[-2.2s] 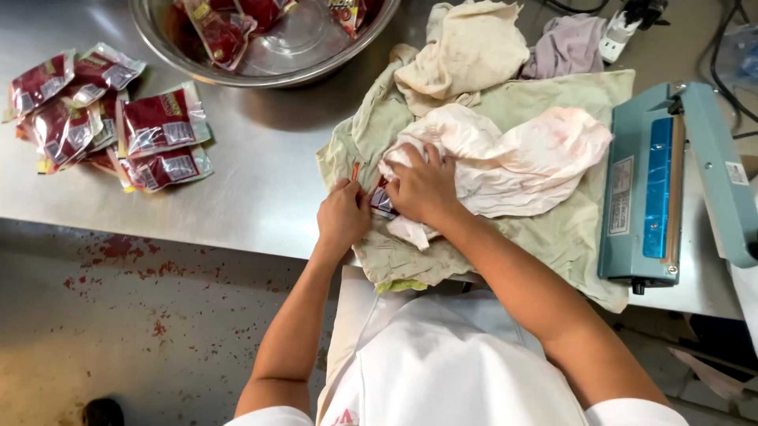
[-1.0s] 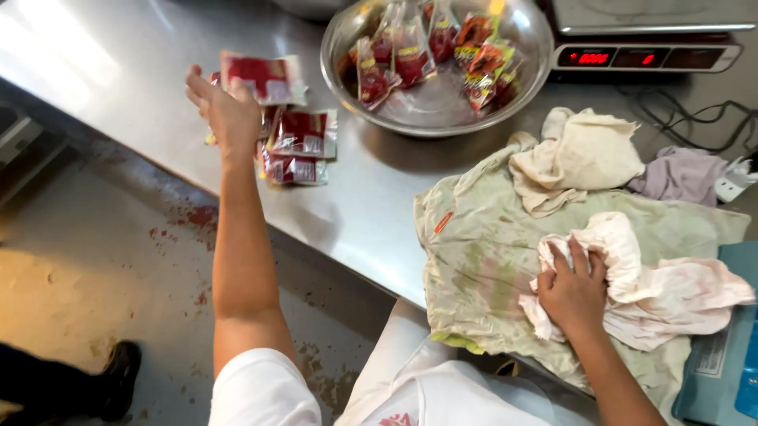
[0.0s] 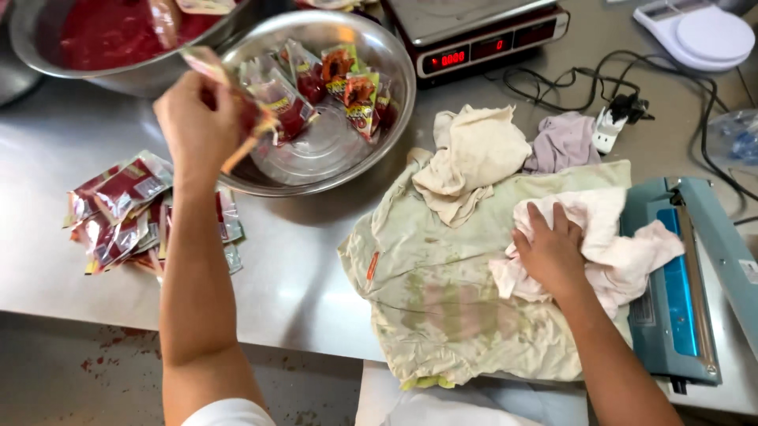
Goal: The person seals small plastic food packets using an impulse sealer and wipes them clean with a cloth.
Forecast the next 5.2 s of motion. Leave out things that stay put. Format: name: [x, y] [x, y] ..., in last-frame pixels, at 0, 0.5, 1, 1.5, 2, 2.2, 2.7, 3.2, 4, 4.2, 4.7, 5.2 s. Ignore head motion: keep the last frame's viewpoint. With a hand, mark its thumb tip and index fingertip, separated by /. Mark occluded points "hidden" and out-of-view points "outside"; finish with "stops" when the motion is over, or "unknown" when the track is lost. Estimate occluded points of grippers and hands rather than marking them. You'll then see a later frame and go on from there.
red chicken packet: [240, 109] [471, 275] [474, 292] [479, 284] [473, 287] [470, 289] [464, 277] [456, 270] [452, 256] stops
left hand: [233, 94]/[229, 101] [459, 276]/[456, 275] [454, 301]/[457, 291] [443, 284]/[443, 283] [428, 280]/[432, 284] [424, 286]/[428, 288] [424, 261]/[429, 271] [415, 258]/[421, 268] [418, 239]/[426, 245] stops
right hand: [518, 234]/[531, 210] [470, 259]/[477, 249] [502, 276]/[502, 277] [522, 276]/[519, 281] [530, 285]/[527, 290] [522, 289]/[521, 291] [503, 271]/[504, 274] [503, 264]/[506, 276] [470, 301]/[494, 273] stops

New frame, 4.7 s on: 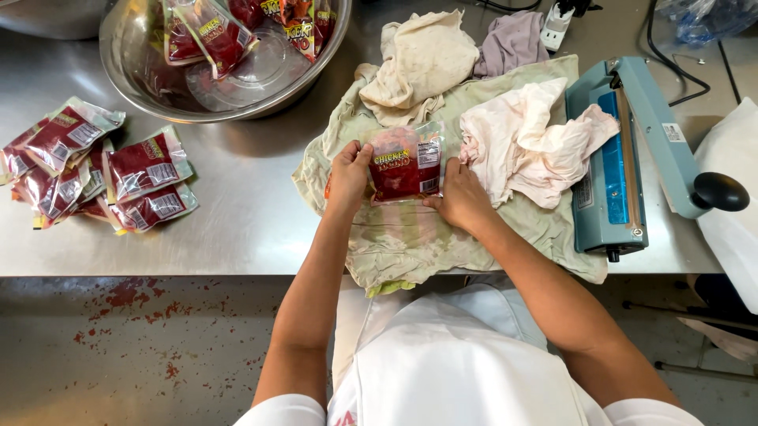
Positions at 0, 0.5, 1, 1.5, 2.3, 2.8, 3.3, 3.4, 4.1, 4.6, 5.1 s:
red chicken packet: [405, 164] [406, 165] [406, 165] [406, 163] [409, 176] [405, 178] [406, 182] [407, 182] [409, 187] hidden hidden
white pink-stained cloth: [533, 141] [533, 141] [533, 141] [533, 141] [533, 141] [515, 96] [451, 144] [455, 142] [493, 122] [439, 167] [446, 169]
left hand: [367, 148]/[376, 153] [369, 147]/[376, 154] [368, 148]/[377, 154] [366, 150]/[374, 156] [369, 171]/[376, 171] [371, 167]/[370, 169] [382, 186]/[373, 187] [386, 192]/[374, 193] [379, 182]/[378, 184] [370, 185]/[369, 188] [372, 190]/[369, 196]
right hand: [423, 205]/[447, 179] [424, 205]/[447, 179] [426, 187]/[440, 165] [439, 144]/[439, 147] [457, 165]/[449, 142] [471, 161]/[474, 100] [399, 186]/[385, 176] [409, 185]/[391, 171] [460, 191]/[454, 120] [383, 202]/[370, 169] [395, 173]/[400, 171]

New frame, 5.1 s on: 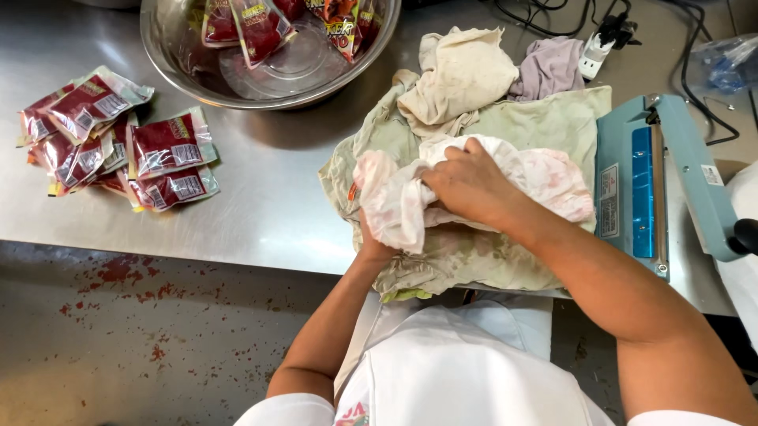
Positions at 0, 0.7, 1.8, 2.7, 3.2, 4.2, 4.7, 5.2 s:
red chicken packet: hidden [440, 203] [631, 207] [626, 178] [637, 173] [632, 172] [635, 169] [620, 177]
white pink-stained cloth: [474, 187] [531, 131] [497, 134] stops
teal impulse sealer with lever: [657, 186] [657, 186] [657, 186] [657, 186] [679, 184] [674, 189] [662, 188] [666, 187]
left hand: [398, 200]/[396, 205] [407, 202]/[405, 199] [598, 200]/[594, 196] [607, 187]/[588, 173] [643, 173]/[603, 179] [639, 175]/[599, 180] [642, 160]/[596, 170] [603, 176]/[584, 174]
right hand: [427, 186]/[431, 185] [471, 188]/[473, 128] [679, 204]/[677, 215] [667, 141]/[654, 150] [731, 196]/[740, 176] [714, 229]/[719, 197] [678, 247]/[685, 217] [680, 245]/[683, 219]

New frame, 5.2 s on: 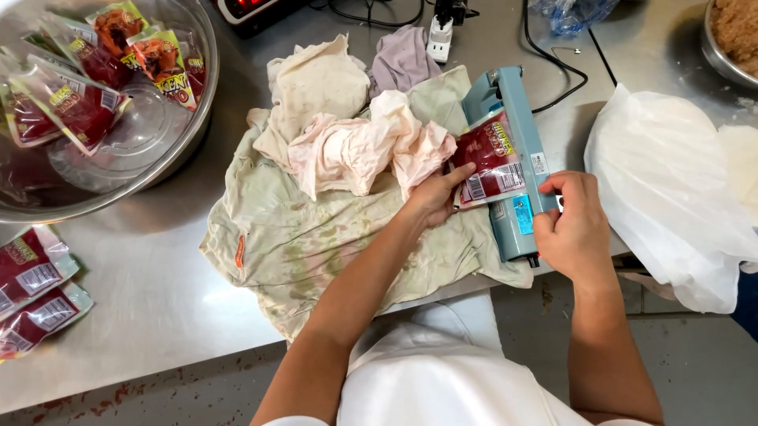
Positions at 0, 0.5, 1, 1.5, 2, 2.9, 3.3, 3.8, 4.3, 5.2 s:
red chicken packet: [488, 161] [487, 161] [483, 160] [484, 149] [486, 154] [301, 257] [285, 264] [300, 272] [291, 274] [283, 280]
white pink-stained cloth: [372, 147] [372, 147] [372, 147] [372, 147] [372, 147] [395, 128] [386, 141] [357, 232] [365, 228] [367, 233]
left hand: [478, 161]/[467, 158] [480, 165]/[477, 161] [475, 162]/[474, 163] [506, 160]/[475, 127] [498, 163]/[474, 125] [335, 253]/[318, 214] [385, 162]/[381, 133] [268, 258]/[266, 251] [265, 276]/[266, 278] [264, 284]/[262, 288]
right hand: [554, 216]/[548, 191] [555, 213]/[544, 190] [554, 215]/[541, 196] [554, 214]/[542, 196] [552, 188]/[551, 170] [375, 134]/[383, 107] [378, 164]/[387, 118] [319, 248]/[311, 219] [289, 262]/[267, 247] [286, 270]/[260, 266]

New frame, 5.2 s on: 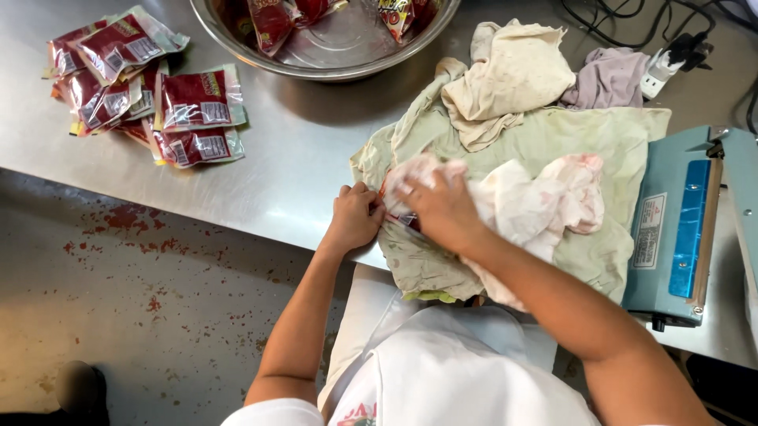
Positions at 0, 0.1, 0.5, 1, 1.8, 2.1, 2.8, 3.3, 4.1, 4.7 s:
red chicken packet: [403, 217] [423, 211] [425, 201] [428, 202] [427, 199] [426, 198] [430, 197] [430, 202] stops
white pink-stained cloth: [509, 213] [521, 205] [536, 240] [578, 239] [584, 249] [586, 250] [569, 258] [567, 249] stops
left hand: [381, 212]/[377, 214] [381, 210]/[377, 212] [379, 204]/[375, 207] [377, 206]/[370, 205] [448, 242]/[447, 241] [446, 240]/[437, 238] [443, 234]/[439, 235] [441, 257]/[436, 262] stops
right hand: [421, 207]/[397, 194] [445, 183]/[426, 174] [470, 252]/[443, 232] [505, 220]/[490, 191] [503, 241]/[509, 209] [502, 235]/[502, 215] [460, 264]/[451, 242] [466, 267]/[450, 245] [475, 250]/[463, 224] [470, 253]/[456, 230]

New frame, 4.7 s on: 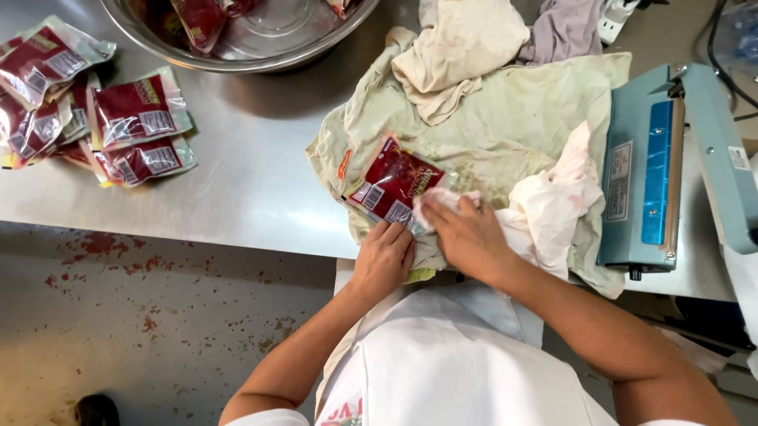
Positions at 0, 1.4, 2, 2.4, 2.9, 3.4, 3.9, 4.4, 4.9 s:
red chicken packet: [397, 185] hidden outside outside outside outside outside outside hidden
red chicken packet: [200, 22] [200, 22] outside outside [411, 156] [455, 166] [452, 178] [455, 173] [429, 181]
white pink-stained cloth: [539, 213] [553, 192] [556, 179] [541, 163] [544, 157] [544, 157] [544, 157] [535, 169] [507, 184]
left hand: [414, 241]/[408, 244] outside outside outside [419, 129]/[435, 126] [447, 160]/[444, 157] [413, 154]/[420, 162] [417, 155]/[419, 144] [422, 154]/[421, 152]
right hand: [440, 231]/[423, 209] [478, 185]/[470, 160] [486, 180]/[476, 160] [475, 117]/[493, 69] [431, 148]/[437, 124] [487, 174]/[486, 187] [500, 183]/[499, 199] [487, 150]/[500, 85] [455, 180]/[485, 73]

